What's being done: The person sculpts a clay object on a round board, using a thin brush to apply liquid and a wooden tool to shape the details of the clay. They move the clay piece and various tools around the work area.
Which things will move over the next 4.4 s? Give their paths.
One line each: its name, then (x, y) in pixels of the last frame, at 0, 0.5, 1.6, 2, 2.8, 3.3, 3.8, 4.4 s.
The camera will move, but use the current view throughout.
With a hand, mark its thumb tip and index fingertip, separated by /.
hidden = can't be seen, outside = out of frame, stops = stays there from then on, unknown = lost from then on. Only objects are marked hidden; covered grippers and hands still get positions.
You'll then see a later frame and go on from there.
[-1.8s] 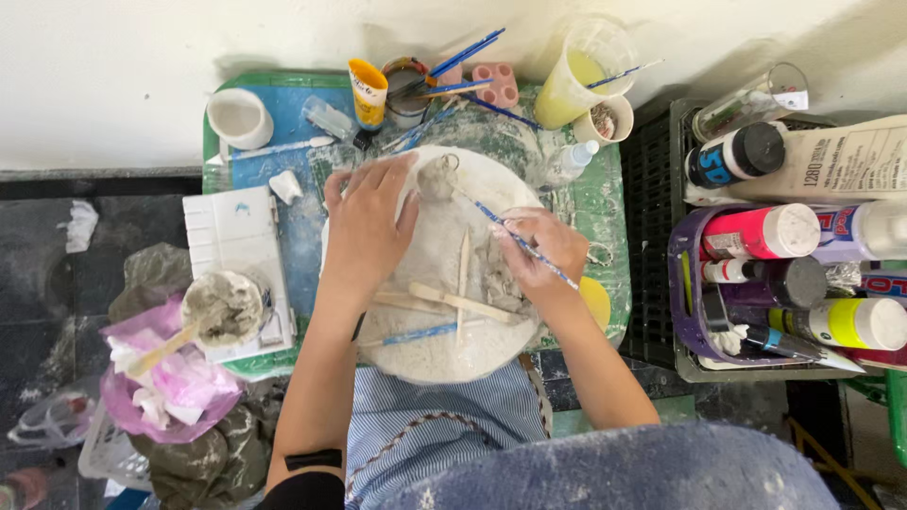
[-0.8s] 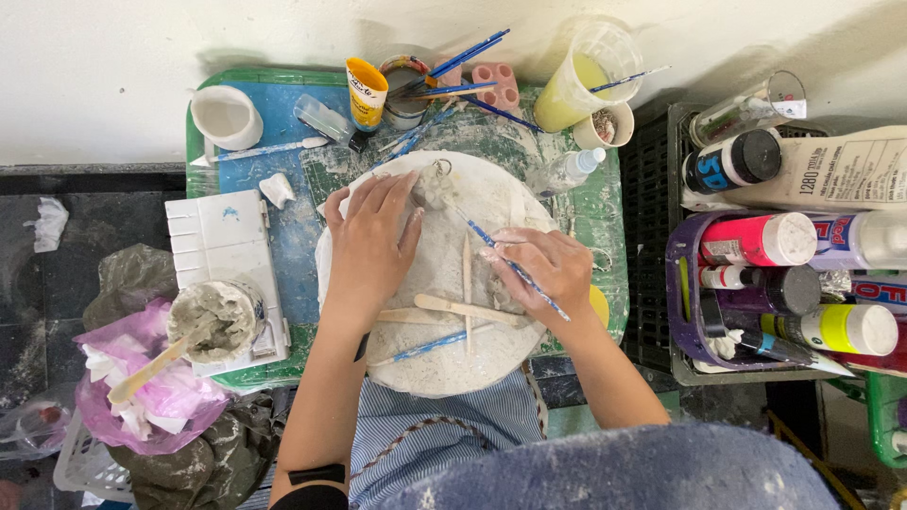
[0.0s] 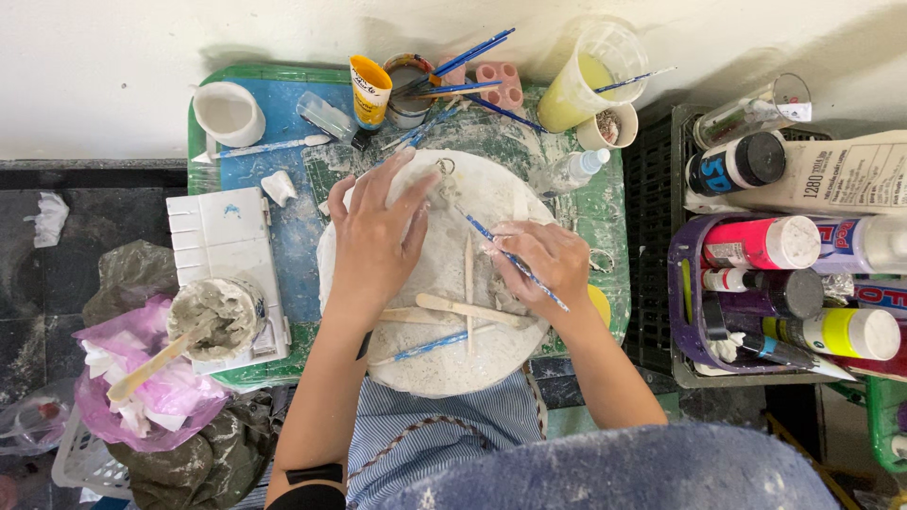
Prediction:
thin blue paintbrush: (506, 252) (512, 247) (492, 202) (471, 212) stops
left hand: (423, 216)/(432, 176) (426, 215)/(437, 182) (425, 216)/(422, 190) (426, 218)/(422, 188) (428, 217)/(423, 186) (418, 209)/(415, 177) (424, 205)/(417, 149) (424, 207)/(419, 152)
right hand: (493, 248)/(507, 245) (493, 240)/(509, 237) (480, 220)/(483, 195) (459, 231)/(464, 208) (455, 232)/(462, 199) (465, 225)/(473, 200) (463, 231)/(467, 206) (462, 235)/(468, 205)

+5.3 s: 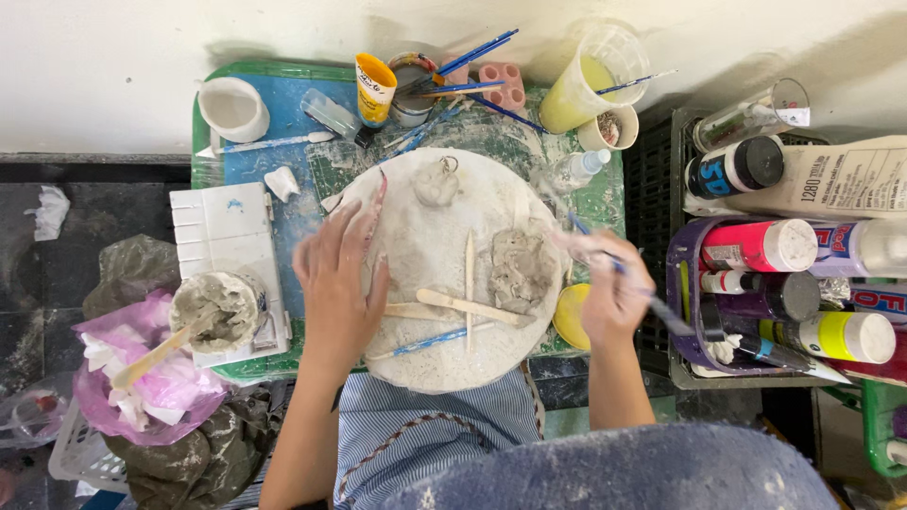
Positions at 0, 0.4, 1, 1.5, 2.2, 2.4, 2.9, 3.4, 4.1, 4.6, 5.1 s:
thin blue paintbrush: (612, 261) (611, 313) (491, 354) (461, 363) (468, 361) (469, 360) (477, 359) (503, 344) (293, 362) (320, 370) (311, 362)
left hand: (383, 263)/(368, 211) (387, 332)/(355, 285) (368, 334)/(333, 297) (379, 339)/(341, 302) unknown
right hand: (597, 254)/(588, 241) (606, 309)/(604, 301) (473, 346)/(486, 340) (438, 350)/(449, 347) (451, 353)/(452, 343) (451, 351)/(450, 343) (455, 347)/(454, 341) (481, 338)/(482, 328) (293, 365)/(277, 349) (327, 373)/(308, 361) (304, 360)/(301, 351)

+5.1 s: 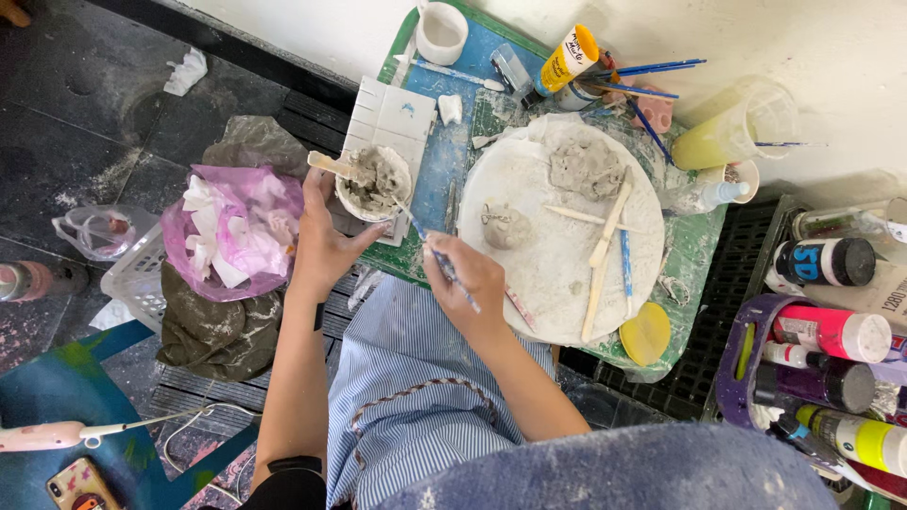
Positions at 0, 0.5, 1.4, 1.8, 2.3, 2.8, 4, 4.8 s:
thin blue paintbrush: (437, 254) (758, 282) (691, 263) (567, 304) (574, 297) (590, 309) (459, 253) (438, 248)
thin pink sculpting tool: (519, 307) (519, 307) (519, 307) (519, 307) (519, 307) (519, 307) (519, 307) (572, 205)
left hand: (385, 225)/(320, 160) (393, 234)/(314, 169) (483, 250)/(471, 205) (481, 254)/(476, 213) (481, 256)/(476, 215) (482, 258)/(477, 215) (459, 280)/(466, 283) (468, 260)/(460, 239)
right hand: (430, 250)/(435, 240) (739, 252)/(746, 264) (671, 250)/(665, 250) (555, 295)/(565, 287) (568, 294)/(574, 284) (578, 300)/(578, 285) (575, 277)/(585, 261) (586, 232)/(570, 203)

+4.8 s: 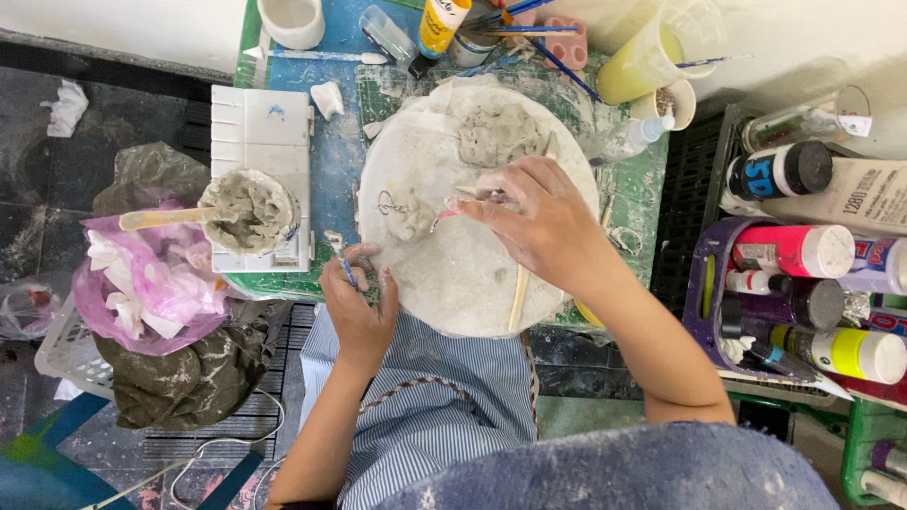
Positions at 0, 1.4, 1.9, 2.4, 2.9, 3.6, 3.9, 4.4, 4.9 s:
thin blue paintbrush: (347, 269) (350, 271) (351, 272) (350, 273) (325, 226) (330, 261) (333, 274) (339, 286) (345, 326)
thin pink sculpting tool: (461, 207) (446, 213) (446, 213) (445, 211) (549, 214) (529, 258) stops
pointed wooden stick: (475, 191) (475, 191) (475, 191) (475, 191) (475, 191) (475, 191) (475, 191) (567, 215) (547, 254)
left hand: (385, 273)/(369, 254) (387, 275)/(369, 253) (387, 276)/(368, 257) (387, 277)/(367, 256) (372, 243)/(349, 220) (383, 263)/(355, 234) (386, 272)/(360, 245) (399, 287)/(363, 265) (390, 306)/(371, 326)
right hand: (490, 226)/(461, 203) (476, 222)/(463, 205) (475, 221)/(465, 207) (474, 214)/(470, 199) (553, 225)/(549, 204) (502, 258)/(489, 236) (575, 246)/(578, 227) (605, 216)/(601, 208) (552, 273)/(550, 253)

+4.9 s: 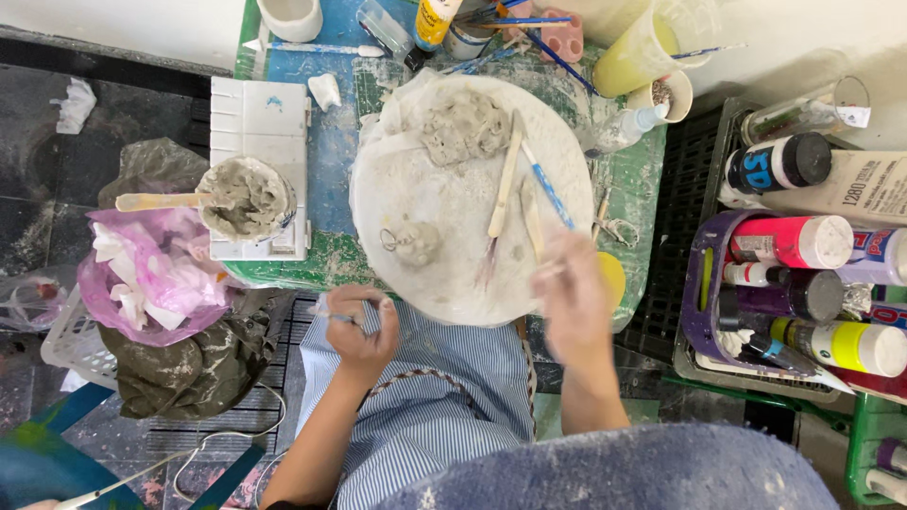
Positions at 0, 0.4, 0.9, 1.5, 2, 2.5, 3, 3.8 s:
thin blue paintbrush: (340, 317) (347, 297) (363, 315) (373, 326) (377, 329) stops
pointed wooden stick: (536, 241) (499, 285) (492, 295) (489, 292) (492, 293) (492, 291) (499, 291) (515, 284)
left hand: (386, 298)/(366, 318) (390, 284)/(370, 297) (408, 297)/(389, 310) (416, 302)/(395, 315) stops
right hand: (547, 264)/(545, 243) (494, 302)/(484, 273) (504, 315)/(504, 293) (507, 320)/(502, 294) (507, 318)/(499, 293) (511, 313)/(504, 286) (523, 321)/(514, 299) (537, 306)/(531, 284)

